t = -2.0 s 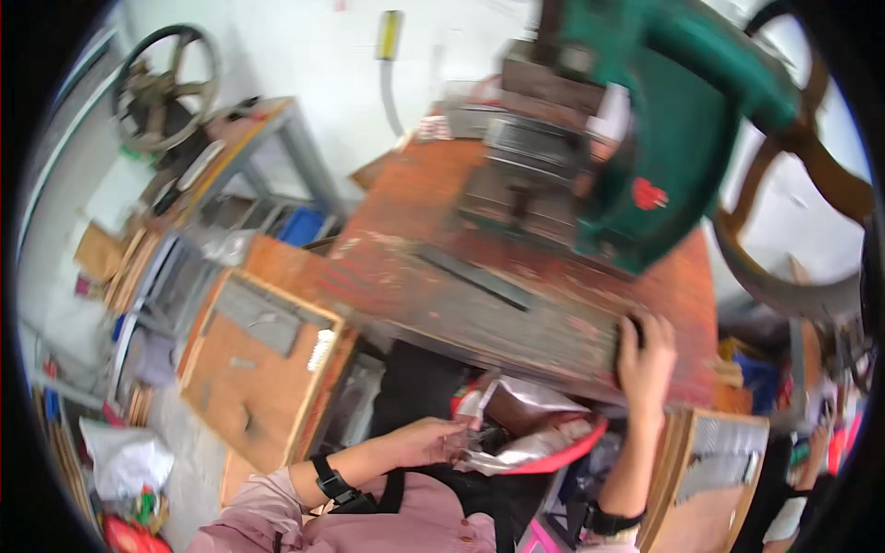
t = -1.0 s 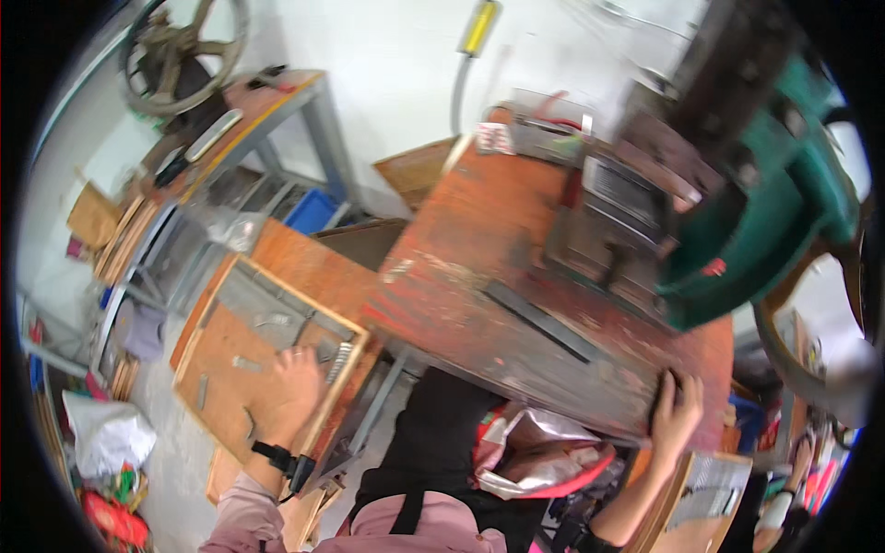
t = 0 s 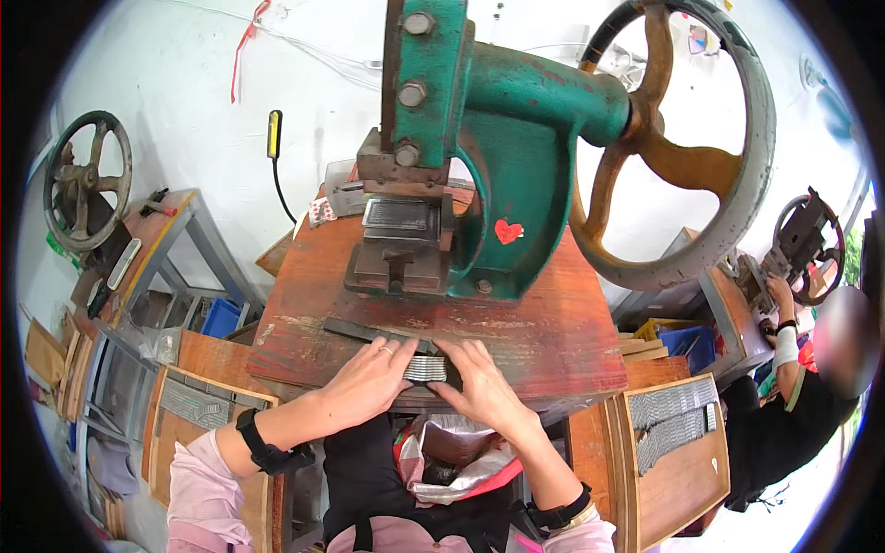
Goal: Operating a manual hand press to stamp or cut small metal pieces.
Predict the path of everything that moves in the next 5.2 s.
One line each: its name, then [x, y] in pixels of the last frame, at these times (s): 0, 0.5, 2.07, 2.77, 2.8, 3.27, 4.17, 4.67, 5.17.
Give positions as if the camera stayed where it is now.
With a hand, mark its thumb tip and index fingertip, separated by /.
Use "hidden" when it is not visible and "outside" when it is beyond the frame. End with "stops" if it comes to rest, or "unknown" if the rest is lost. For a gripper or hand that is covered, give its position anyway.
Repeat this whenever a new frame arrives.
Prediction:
flat black metal bar: [376, 335] [376, 335] [397, 217] [407, 226] [407, 226] [395, 222] [396, 220] [397, 241] [394, 327]
bunch of metal link strips: [426, 369] [403, 244] [408, 205] stops
left hand: [405, 386]/[411, 349] [397, 261]/[339, 201] [382, 226]/[367, 208] [390, 231]/[359, 201] [388, 231]/[349, 199] [392, 221]/[355, 211] [391, 220]/[361, 207] [379, 257]/[360, 228] [412, 269]/[417, 238]
right hand: [438, 387]/[440, 340] [425, 269]/[467, 213] [466, 346]/[473, 328] [693, 18]/[712, 42] [698, 18]/[715, 43] [692, 248]/[716, 240] [713, 219]/[719, 222] [710, 39]/[731, 60] [701, 31]/[721, 40]

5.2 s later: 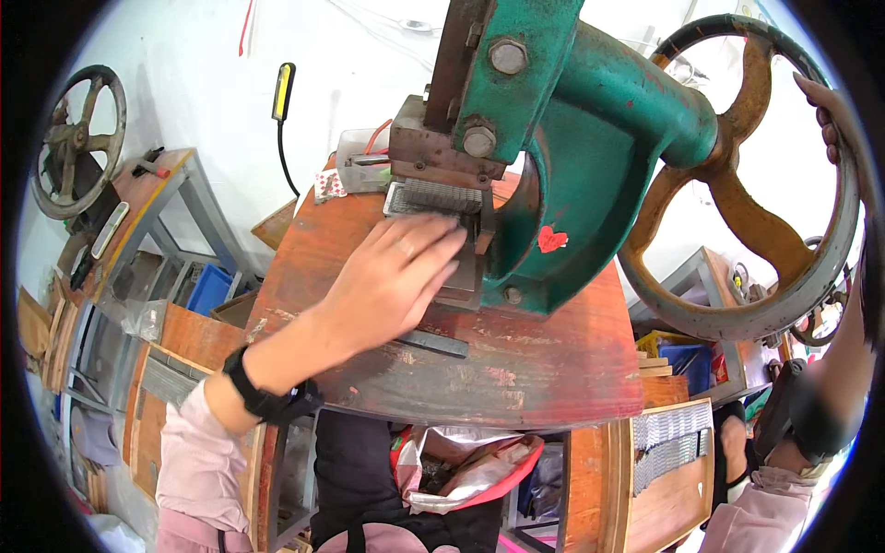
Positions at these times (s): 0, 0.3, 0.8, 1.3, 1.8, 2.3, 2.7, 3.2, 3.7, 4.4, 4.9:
large press handwheel with rusty spokes: [736, 174] [737, 176] [735, 173] [676, 232] stops
bunch of metal link strips: [440, 198] [444, 198] [420, 219] [386, 428] [435, 481] [394, 472] hidden hidden hidden hidden hidden
left hand: [441, 274]/[452, 239] [465, 217]/[466, 191] [417, 232]/[410, 219] [363, 388]/[404, 392] [425, 455]/[450, 462] [379, 458]/[398, 458] [212, 419]/[206, 410] [189, 399]/[190, 406] [195, 398]/[196, 402] [193, 391]/[184, 400] [202, 429]/[185, 395]
right hand: [794, 78]/[810, 95] [796, 75]/[809, 91] [792, 70]/[803, 87] [767, 113]/[792, 122] [508, 353]/[527, 336] [524, 362]/[538, 351] [541, 364]/[548, 355] [551, 360]/[561, 353] [549, 360]/[558, 353] [544, 363]/[551, 356] [536, 368]/[540, 361]

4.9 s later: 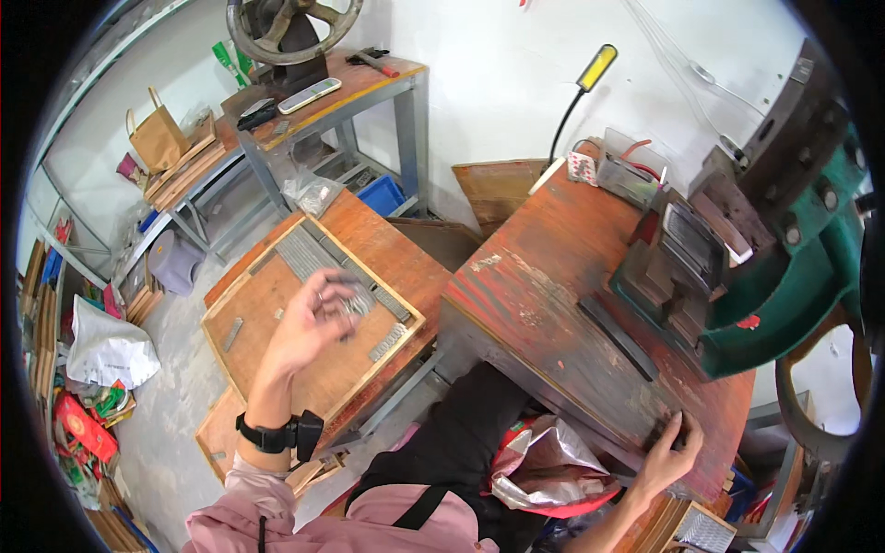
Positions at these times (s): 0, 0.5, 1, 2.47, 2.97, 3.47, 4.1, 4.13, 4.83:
bunch of metal link strips: [351, 301] [481, 449] [495, 462] [502, 449] [480, 444] [354, 306] [352, 299] [353, 299] [360, 304]
left hand: [357, 324]/[354, 282] [476, 461]/[496, 418] [497, 471]/[507, 439] [500, 458]/[508, 442] [476, 448]/[480, 435] [358, 319]/[356, 310] [357, 315]/[344, 299] [357, 316]/[343, 300] [364, 312]/[365, 302]
right hand: [680, 418]/[684, 414] [501, 466]/[509, 438] [512, 475]/[521, 453] [508, 466]/[529, 441] [487, 457]/[503, 440] [487, 449]/[505, 426] [482, 445]/[492, 431] [483, 446]/[492, 431] [571, 450]/[579, 437]

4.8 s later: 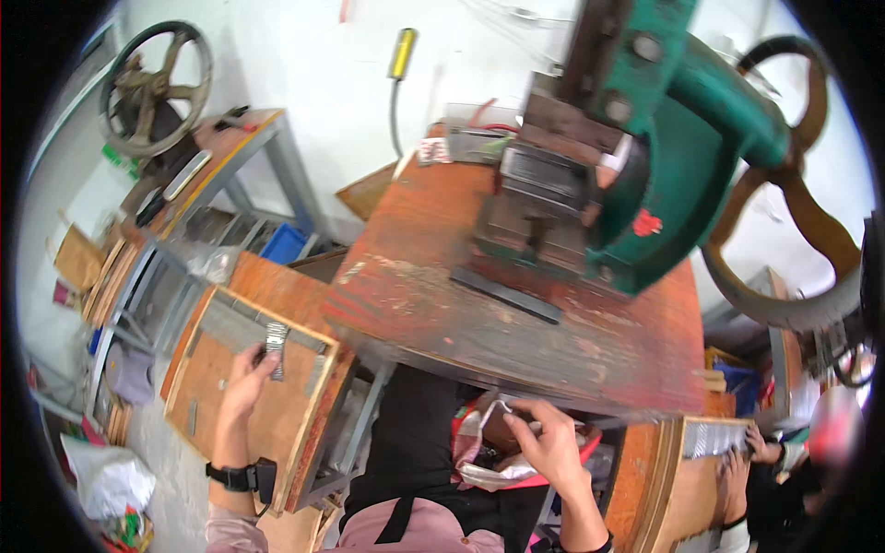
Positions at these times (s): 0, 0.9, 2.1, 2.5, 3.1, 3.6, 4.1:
flat black metal bar: [505, 294] [505, 294] [515, 316] [521, 180] [525, 182] [538, 185] [521, 179]
bunch of metal link strips: [275, 350] [520, 345] [552, 164] stops
left hand: [280, 356]/[280, 347] [495, 361]/[513, 304] [474, 305]/[488, 279] [503, 178]/[482, 152] [514, 183]/[494, 157] [522, 185]/[508, 155] [527, 180]/[447, 139]
right hand: [509, 418]/[513, 402] [527, 364]/[543, 316] [582, 313]/[613, 281] [602, 346]/[619, 333] [604, 345]/[615, 337] unknown

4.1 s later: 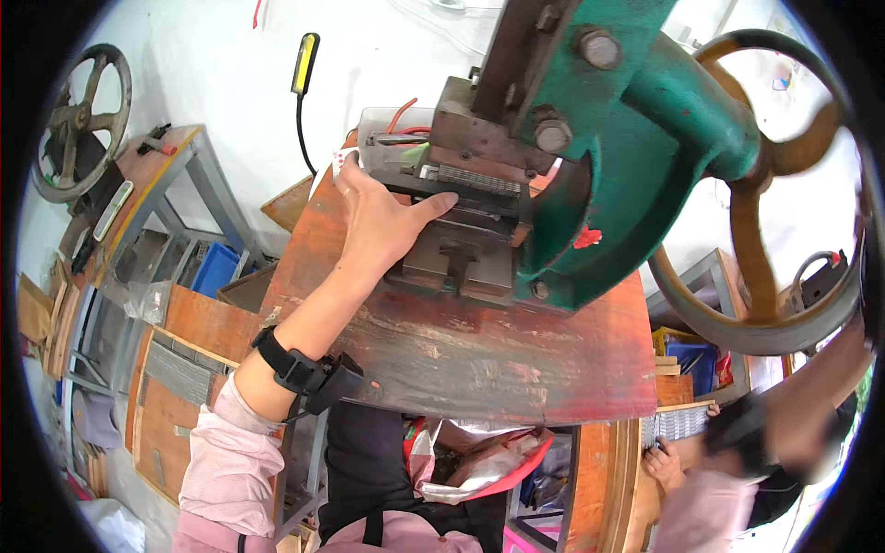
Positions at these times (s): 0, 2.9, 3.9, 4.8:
flat black metal bar: [442, 194] [398, 314] stops
bunch of metal link strips: [473, 180] [428, 451] hidden hidden
bunch of metal link strips: hidden hidden [199, 380] [230, 392]
left hand: [448, 197]/[359, 155] [412, 413]/[447, 415] [216, 399]/[201, 385] [239, 405]/[224, 395]
right hand: [840, 234]/[833, 232] [741, 204]/[763, 187] [559, 361]/[566, 350] [560, 361]/[566, 353]

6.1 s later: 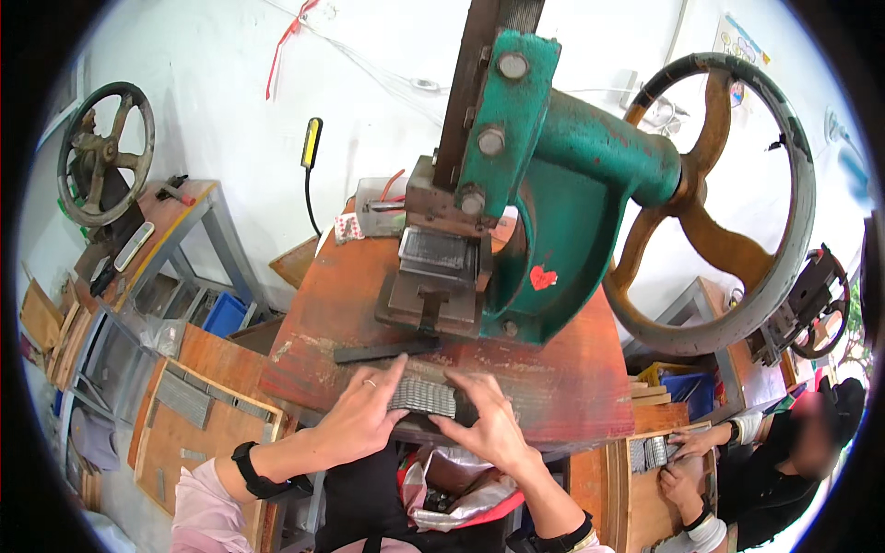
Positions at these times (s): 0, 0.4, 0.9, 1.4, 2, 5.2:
flat black metal bar: [387, 350] [387, 350] [397, 366] [427, 254] [435, 255] [414, 389]
bunch of metal link strips: [423, 395] [446, 241] [446, 241] [446, 241] [446, 241] [420, 342]
left hand: [402, 412]/[403, 351] [435, 245]/[403, 171] [379, 374]/[386, 348] [411, 255]/[397, 225] [426, 259]/[409, 230] [420, 323]/[428, 320]
right hand: [437, 418]/[449, 370] [458, 253]/[511, 214] [468, 318]/[501, 285] [500, 381]/[510, 365] [606, 370]/[606, 355] [764, 109]/[779, 123]

